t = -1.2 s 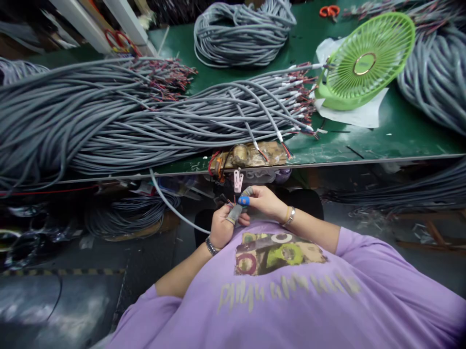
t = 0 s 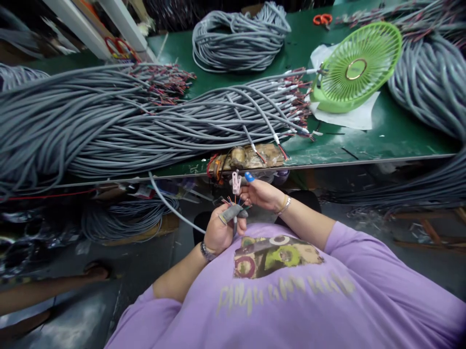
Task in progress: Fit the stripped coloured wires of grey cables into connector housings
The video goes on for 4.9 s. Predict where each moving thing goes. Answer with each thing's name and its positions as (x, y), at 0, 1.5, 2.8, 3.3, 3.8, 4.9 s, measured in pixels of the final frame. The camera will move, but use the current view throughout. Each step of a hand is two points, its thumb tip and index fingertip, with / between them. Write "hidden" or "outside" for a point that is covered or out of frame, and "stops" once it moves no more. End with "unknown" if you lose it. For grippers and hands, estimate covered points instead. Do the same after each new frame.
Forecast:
left hand: (238, 206)/(243, 214) (237, 204)/(243, 211) (232, 209)/(234, 208) (234, 208)/(237, 208) (234, 212)/(237, 214) (246, 214)/(245, 221)
right hand: (241, 175)/(237, 188) (238, 171)/(232, 183) (237, 174)/(232, 185) (238, 166)/(232, 180) (240, 193)/(237, 200) (235, 205)/(239, 207)

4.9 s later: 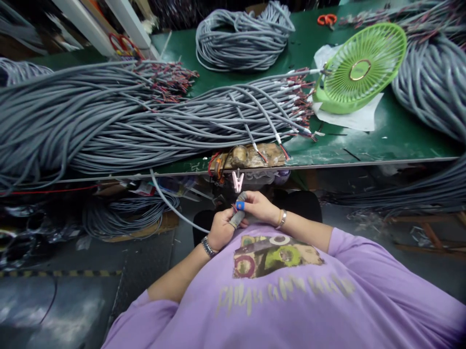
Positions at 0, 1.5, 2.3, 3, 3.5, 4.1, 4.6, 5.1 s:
left hand: (246, 213)/(245, 220) (234, 203)/(238, 210) (240, 201)/(241, 210) (237, 204)/(240, 212) (234, 200)/(238, 206) (233, 205)/(237, 209) (233, 201)/(237, 206) (233, 205)/(236, 209)
right hand: (235, 204)/(239, 205) (241, 170)/(236, 185) (239, 164)/(234, 180) (246, 164)/(230, 181) (239, 168)/(231, 180) (246, 165)/(230, 181) (238, 166)/(231, 178) (242, 166)/(231, 183)

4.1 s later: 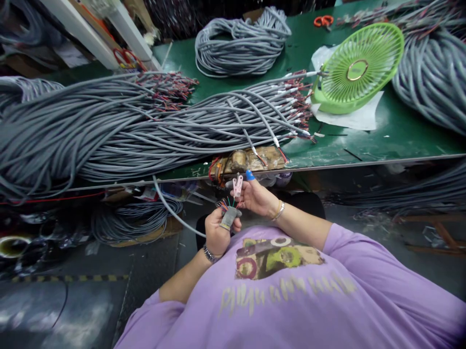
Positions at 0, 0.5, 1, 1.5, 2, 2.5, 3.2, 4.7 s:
right hand: (246, 169)/(230, 185) (238, 171)/(232, 183) (242, 171)/(231, 187) (239, 173)/(233, 184) stops

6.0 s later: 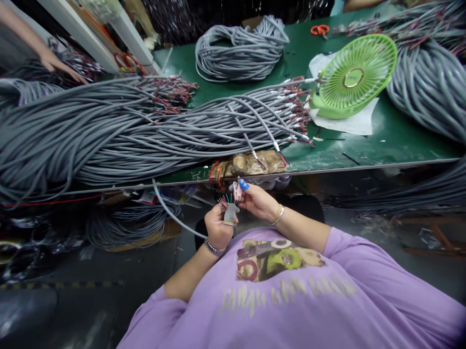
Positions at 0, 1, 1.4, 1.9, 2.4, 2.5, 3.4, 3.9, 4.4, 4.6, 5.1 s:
grey cable with stripped wires: (181, 224) (179, 231) (171, 213) stops
left hand: (233, 211)/(235, 212) (239, 221)/(238, 224) (216, 209)/(226, 201) (196, 208)/(227, 212) (195, 232)/(227, 225) (194, 217)/(222, 220) (201, 234)/(205, 239) (193, 224)/(198, 217) (192, 182)/(199, 164) (200, 168)/(214, 146) (210, 131)/(216, 113)
right hand: (239, 180)/(234, 188) (249, 183)/(244, 197) (240, 221)/(235, 218) (238, 244)/(233, 240) (236, 265)/(228, 257) (233, 261)/(221, 247) (252, 251)/(242, 240) (283, 204)/(271, 194) (297, 153)/(291, 151) (295, 155)/(290, 149) (293, 155)/(287, 149)

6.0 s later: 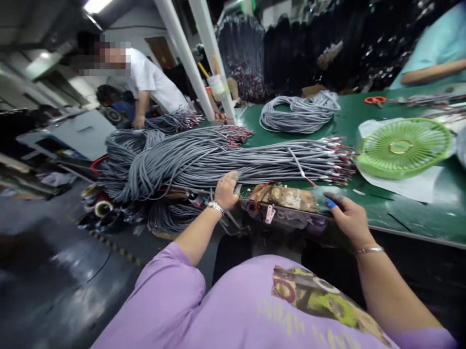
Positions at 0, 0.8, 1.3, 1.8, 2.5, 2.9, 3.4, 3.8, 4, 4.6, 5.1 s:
small bunch of grey cables: (227, 180) (219, 178) (232, 160) (262, 118) (237, 267) (221, 261) (225, 249) (225, 247) (225, 244) (226, 241) (227, 236)
left hand: (237, 185)/(239, 172) (227, 182)/(225, 177) unknown
right hand: (328, 202)/(325, 193) (324, 201)/(322, 194) (327, 201)/(321, 195) (327, 200)/(323, 201) (326, 202)/(322, 195) (302, 236)/(297, 230) (264, 247)/(263, 248) (267, 241)/(265, 245) (261, 241)/(260, 241) (262, 237)/(265, 238) (264, 232)/(269, 235)

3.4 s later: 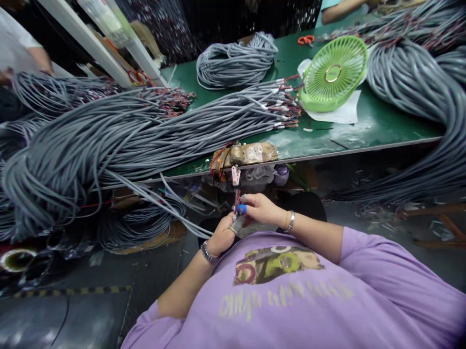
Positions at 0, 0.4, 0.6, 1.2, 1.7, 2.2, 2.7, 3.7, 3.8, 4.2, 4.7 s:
small bunch of grey cables: (197, 229) (195, 227) (195, 224) (193, 221) (194, 216) (195, 213) (195, 214) (196, 205) (196, 205) (196, 208) (197, 209)
left hand: (246, 220)/(248, 219) (233, 210)/(239, 212) (236, 209)/(237, 222) (237, 203)/(237, 214) (229, 200)/(231, 205) (232, 198)/(232, 203) (231, 198)/(233, 206) (233, 192)/(233, 200) (234, 192)/(234, 200) (236, 193)/(234, 200) (239, 192)/(238, 201)
right hand: (238, 209)/(237, 211) (239, 203)/(239, 207) (233, 205)/(233, 205) (232, 200)/(236, 200) (233, 195)/(239, 197) (232, 195)/(237, 194) (235, 192)/(239, 194) (238, 167)/(235, 181) (236, 167)/(235, 180) (237, 161)/(232, 177) (238, 161)/(232, 176)

